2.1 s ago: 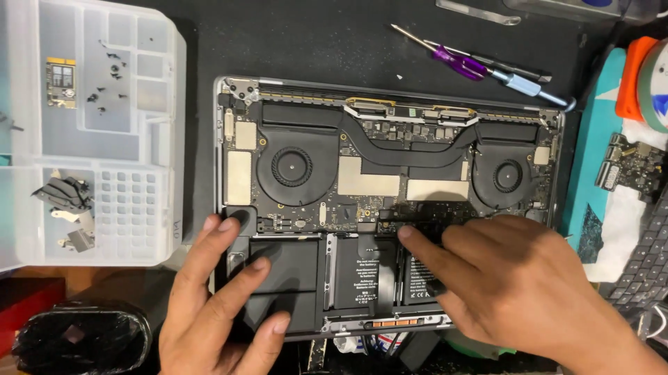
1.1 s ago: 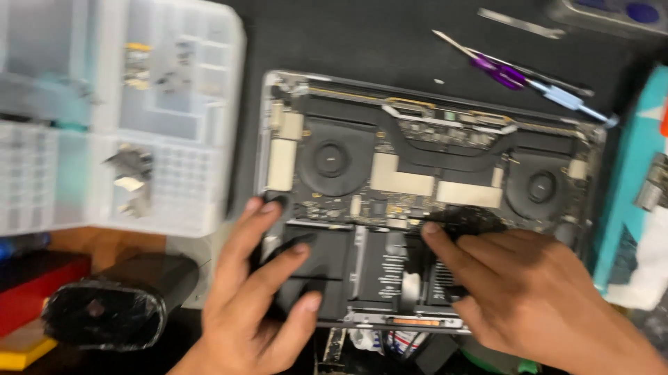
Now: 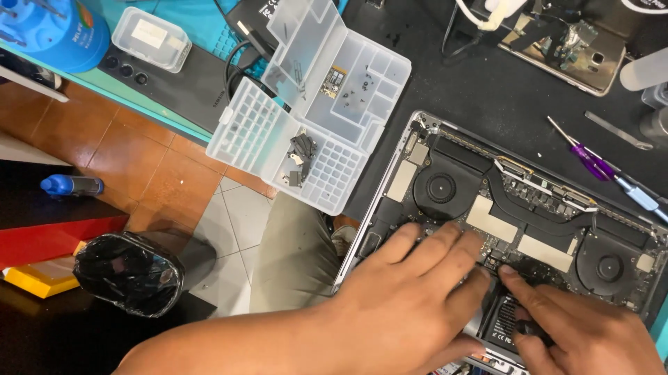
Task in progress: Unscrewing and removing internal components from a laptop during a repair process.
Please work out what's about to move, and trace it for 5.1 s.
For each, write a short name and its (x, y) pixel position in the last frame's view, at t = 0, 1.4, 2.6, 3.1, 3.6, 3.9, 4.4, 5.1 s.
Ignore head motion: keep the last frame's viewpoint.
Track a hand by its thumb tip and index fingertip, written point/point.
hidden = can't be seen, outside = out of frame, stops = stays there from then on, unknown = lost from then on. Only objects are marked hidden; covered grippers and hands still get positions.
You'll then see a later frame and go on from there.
black precision screwdriver: (530, 329) (526, 330) hidden hidden (595, 353) outside outside outside
left hand: (480, 344)/(478, 267) (249, 151)/(262, 176) (296, 269)/(285, 268) (352, 287)/(351, 277) (379, 295)/(385, 292) (451, 297)/(460, 296) (487, 298)/(499, 301) (491, 298)/(502, 296)

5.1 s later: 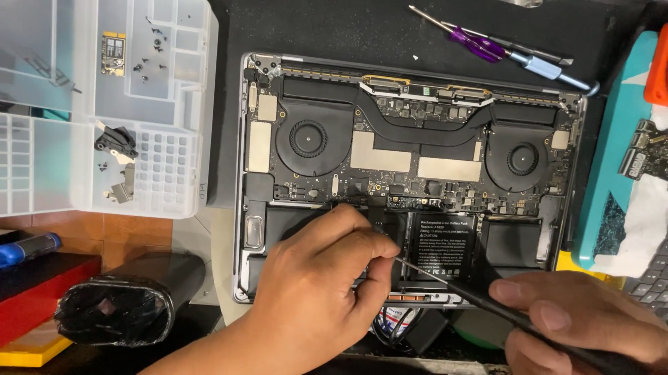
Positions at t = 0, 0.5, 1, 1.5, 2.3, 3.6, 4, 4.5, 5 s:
black precision screwdriver: (527, 324) (524, 162) (522, 4) (550, 16) stops
thin dark metal screwdriver: (511, 45) (511, 45) (511, 45) (518, 58) (462, 288) (532, 51) stops
black precision screwdriver: hidden hidden hidden hidden hidden (586, 202) (596, 189) (593, 186) (646, 194)
left hand: (382, 253)/(393, 247) (359, 264)/(366, 262) (293, 269)/(288, 273) (289, 267)/(286, 265) (313, 250)/(317, 250) (290, 245)/(284, 248) (281, 257)/(273, 252) (264, 258)/(270, 244) (303, 264)/(290, 255)
right hand: (545, 316)/(490, 281) outside (541, 25)/outside (533, 59)/(560, 41) (449, 299)/(460, 272) (604, 200)/(613, 188) (587, 223)/(580, 219) (587, 224)/(579, 220) (643, 65)/(656, 95)

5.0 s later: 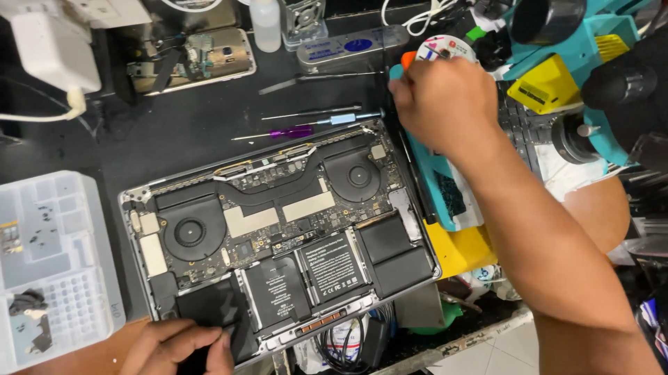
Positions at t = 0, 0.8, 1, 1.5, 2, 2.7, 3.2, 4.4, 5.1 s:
black precision screwdriver: (432, 167) (471, 152) (511, 178) (487, 238) (476, 241) (481, 242) (440, 111) (402, 82) (401, 80)
left hand: (221, 333)/(210, 331) (304, 271)/(305, 274) (352, 236)/(353, 235) (365, 225)/(372, 222) (364, 228)/(368, 224) (366, 225)/(370, 224) (368, 143)/(368, 147) (353, 145)/(369, 133) (351, 142)/(370, 132)
right hand: (400, 87)/(422, 99) (492, 163)/(502, 134) (518, 186)/(541, 158) (549, 222)/(484, 213) (564, 234)/(491, 220) (535, 239)/(466, 223) (420, 137)/(483, 104) (401, 104)/(432, 57) (399, 105)/(428, 57)

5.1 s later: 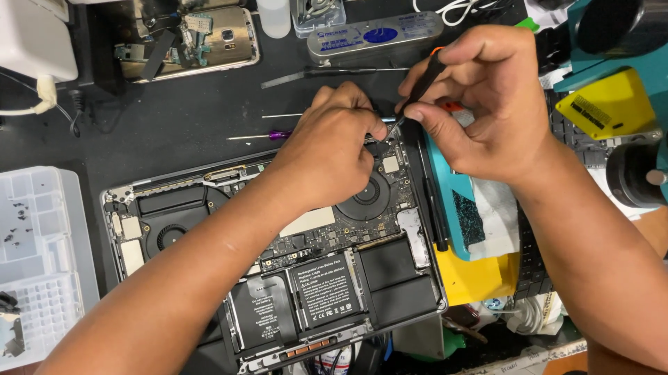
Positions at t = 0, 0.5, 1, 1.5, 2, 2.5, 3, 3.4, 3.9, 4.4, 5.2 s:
black precision screwdriver: (420, 89) (418, 96) (416, 108) (417, 106) (421, 102) (418, 98) (419, 100) (424, 99) (420, 109) (418, 108) (513, 103)
left hand: (358, 148)/(381, 138) (356, 152)/(380, 138) (355, 177)/(353, 171) (420, 142)/(388, 117) (422, 137)/(398, 131) (418, 122)/(386, 137) (422, 122)/(384, 130) (431, 126)/(387, 132) (423, 120)/(381, 129) (417, 126)/(378, 131) (399, 187)/(394, 142)
right hand: (415, 117)/(458, 62) (409, 123)/(447, 84) (402, 121)/(430, 100) (411, 109)/(448, 93) (404, 116)/(439, 95) (401, 117)/(437, 86) (414, 110)/(440, 89) (411, 103)/(442, 93) (429, 104)/(440, 93) (425, 108)/(433, 97) (527, 103)/(594, 90)

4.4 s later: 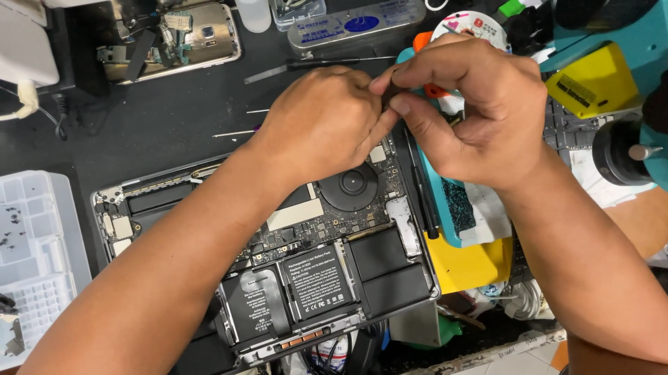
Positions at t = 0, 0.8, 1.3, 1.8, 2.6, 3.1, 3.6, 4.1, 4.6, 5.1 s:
black precision screwdriver: (391, 93) (483, 82) (442, 108) (275, 206) outside outside outside outside outside outside
small black metal brackets: (5, 301) (5, 301) (5, 301) (5, 301) (5, 301) (5, 301) (5, 301) (5, 301) (7, 303) outside
left hand: (399, 113)/(362, 120) (385, 176)/(380, 130) (369, 247)/(359, 168) outside outside outside outside outside outside outside
right hand: (398, 92)/(406, 80) (497, 81)/(562, 63) (464, 115)/(446, 104) (277, 207)/(286, 183) outside outside outside outside outside outside

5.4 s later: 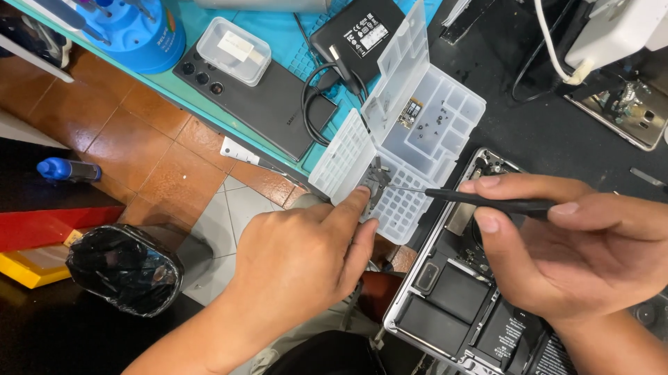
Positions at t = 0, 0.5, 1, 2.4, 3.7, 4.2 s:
black precision screwdriver: (478, 200) (488, 185) (497, 184) (472, 197) (529, 220) (530, 230)
small black metal brackets: (378, 175) (381, 172) (380, 172) (387, 160) stops
left hand: (370, 227)/(360, 191) (372, 231)/(359, 197) (367, 209)/(359, 188) (366, 203)/(355, 196) (361, 211)/(365, 189) (358, 227)/(355, 213)
right hand: (488, 206)/(565, 216) (500, 195)/(585, 207) (515, 184)/(610, 194) (482, 219)/(552, 223) (541, 235)/(630, 236) (553, 231)/(533, 240)

